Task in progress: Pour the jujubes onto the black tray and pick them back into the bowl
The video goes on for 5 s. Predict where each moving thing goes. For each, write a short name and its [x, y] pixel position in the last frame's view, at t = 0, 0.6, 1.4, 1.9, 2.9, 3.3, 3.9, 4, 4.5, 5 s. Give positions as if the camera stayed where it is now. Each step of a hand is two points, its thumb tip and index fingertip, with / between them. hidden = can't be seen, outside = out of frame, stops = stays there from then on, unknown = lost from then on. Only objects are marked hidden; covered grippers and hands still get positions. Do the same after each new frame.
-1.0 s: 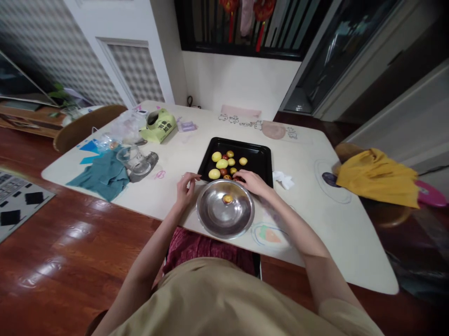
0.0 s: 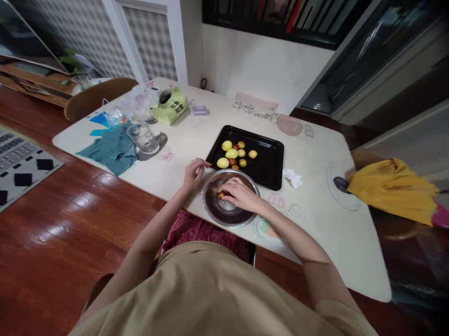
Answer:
yellow-brown speckled jujube: [243, 162] [242, 162] [242, 161] [246, 178] [237, 200] stops
green jujube: [234, 162] [234, 162] [234, 162] [234, 162] [234, 162] [252, 163] [228, 204] stops
left hand: [203, 165]/[210, 168] [210, 188]/[218, 187] [216, 194]/[227, 196] [216, 196]/[226, 197] stops
right hand: [221, 196]/[218, 195] [243, 168]/[237, 168] [241, 172]/[233, 169] [249, 183]/[240, 178] [255, 162]/[246, 154] [253, 167]/[247, 161] [228, 206]/[221, 205] [227, 208]/[220, 208] [231, 198]/[224, 200] [258, 164]/[249, 152]

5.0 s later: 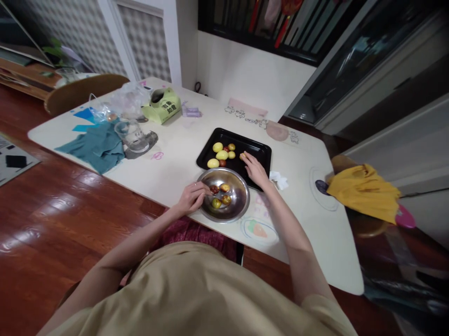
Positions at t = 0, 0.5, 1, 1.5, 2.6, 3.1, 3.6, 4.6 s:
golden yellow jujube: [243, 156] [248, 162] [229, 178] [217, 196] [211, 197] stops
dark red jujube: [222, 162] [222, 162] [222, 162] [222, 162] [222, 162] [222, 162] [227, 166] [225, 192]
left hand: [204, 193]/[212, 196] [204, 194]/[213, 196] [205, 194]/[213, 197] [204, 194]/[212, 197] [212, 169]/[218, 169] [221, 165]/[225, 166] [227, 173]/[232, 168] [223, 195]/[228, 190]
right hand: [247, 166]/[239, 154] [248, 165]/[245, 160] [231, 181]/[224, 175] [218, 198]/[209, 196] [243, 198]/[231, 191] [242, 197]/[230, 192] stops

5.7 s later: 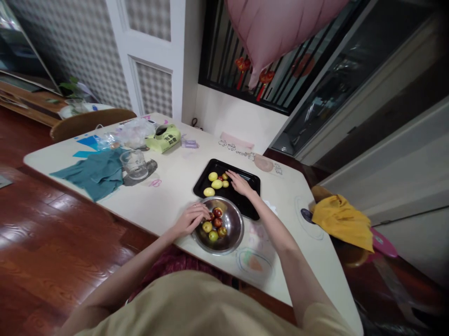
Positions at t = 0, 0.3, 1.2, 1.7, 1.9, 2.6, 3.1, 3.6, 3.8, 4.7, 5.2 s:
yellow-brown jujube: [224, 176] [225, 177] [225, 221] [224, 222] [222, 221] [226, 216] stops
yellow-green jujube: [225, 184] [225, 184] [225, 184] [225, 184] [225, 184] [227, 187] [232, 193] [223, 233] [222, 236] stops
right hand: [232, 183]/[224, 174] [227, 182]/[223, 176] [226, 225]/[220, 221] [227, 224]/[220, 224] [226, 222]/[220, 220] [229, 191]/[225, 187] [230, 195]/[226, 192] [222, 239]/[217, 234] [222, 246]/[215, 239] [219, 243]/[213, 245] [221, 241]/[218, 242]

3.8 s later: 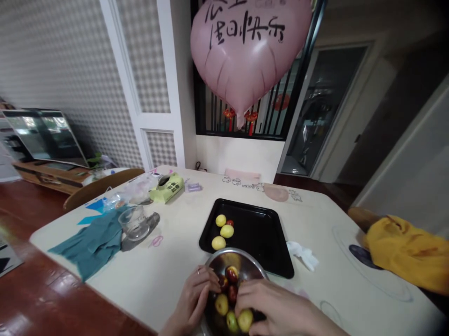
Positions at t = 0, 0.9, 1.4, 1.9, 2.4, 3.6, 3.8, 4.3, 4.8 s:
yellow-green jujube: [245, 319] [239, 328] [241, 321] stops
red jujube: [230, 223] [230, 223] [230, 223] [230, 223] [231, 222] [252, 311] stops
left hand: [208, 292]/[222, 298] [207, 289]/[220, 296] [207, 288]/[220, 296] [207, 288]/[220, 296] [207, 288]/[220, 296] [208, 289]/[219, 297] [207, 287]/[219, 297] [206, 253]/[214, 249] [220, 246]/[221, 233]
right hand: outside/[235, 326] outside [244, 330]/[239, 334] [242, 253]/[236, 253] [236, 233]/[227, 226] [252, 312]/[251, 323] [252, 317]/[246, 314] [267, 318]/[248, 301] [267, 315]/[247, 302]

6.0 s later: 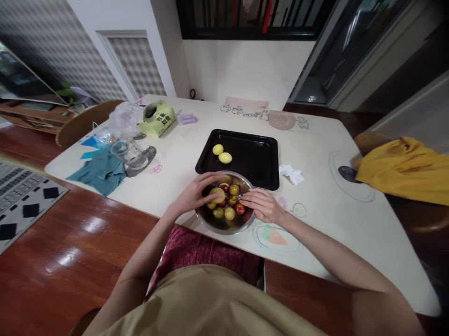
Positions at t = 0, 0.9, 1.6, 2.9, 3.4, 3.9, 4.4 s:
yellow lemon: [225, 158] [227, 158] [232, 191] stops
yellow lemon: [217, 149] [217, 149] [217, 149] [217, 149] [220, 151] [223, 167] [230, 209]
left hand: [221, 194]/[227, 177] [227, 166]/[235, 154] [231, 197]/[243, 188] [235, 198]/[242, 183] [220, 157]/[226, 149] [225, 178]/[229, 163] [228, 217]/[241, 213]

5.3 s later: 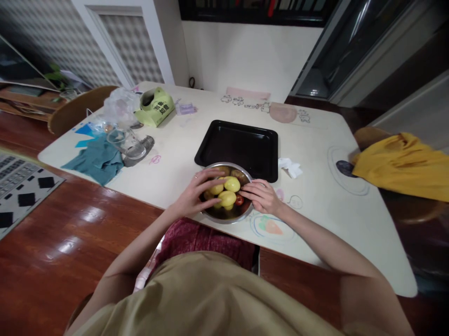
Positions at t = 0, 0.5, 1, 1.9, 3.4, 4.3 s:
stainless steel bowl: [225, 193] [224, 194] [224, 194] [226, 184] [249, 142] [275, 132]
left hand: [220, 199]/[227, 182] [190, 173]/[198, 171] [189, 177]/[200, 174] [241, 198]/[245, 173] [237, 160]/[231, 142] [236, 163]/[232, 146]
right hand: [252, 202]/[237, 195] [263, 191]/[248, 185] [262, 185]/[251, 182] [247, 181]/[244, 177] [268, 133]/[267, 133] [292, 124]/[293, 120]

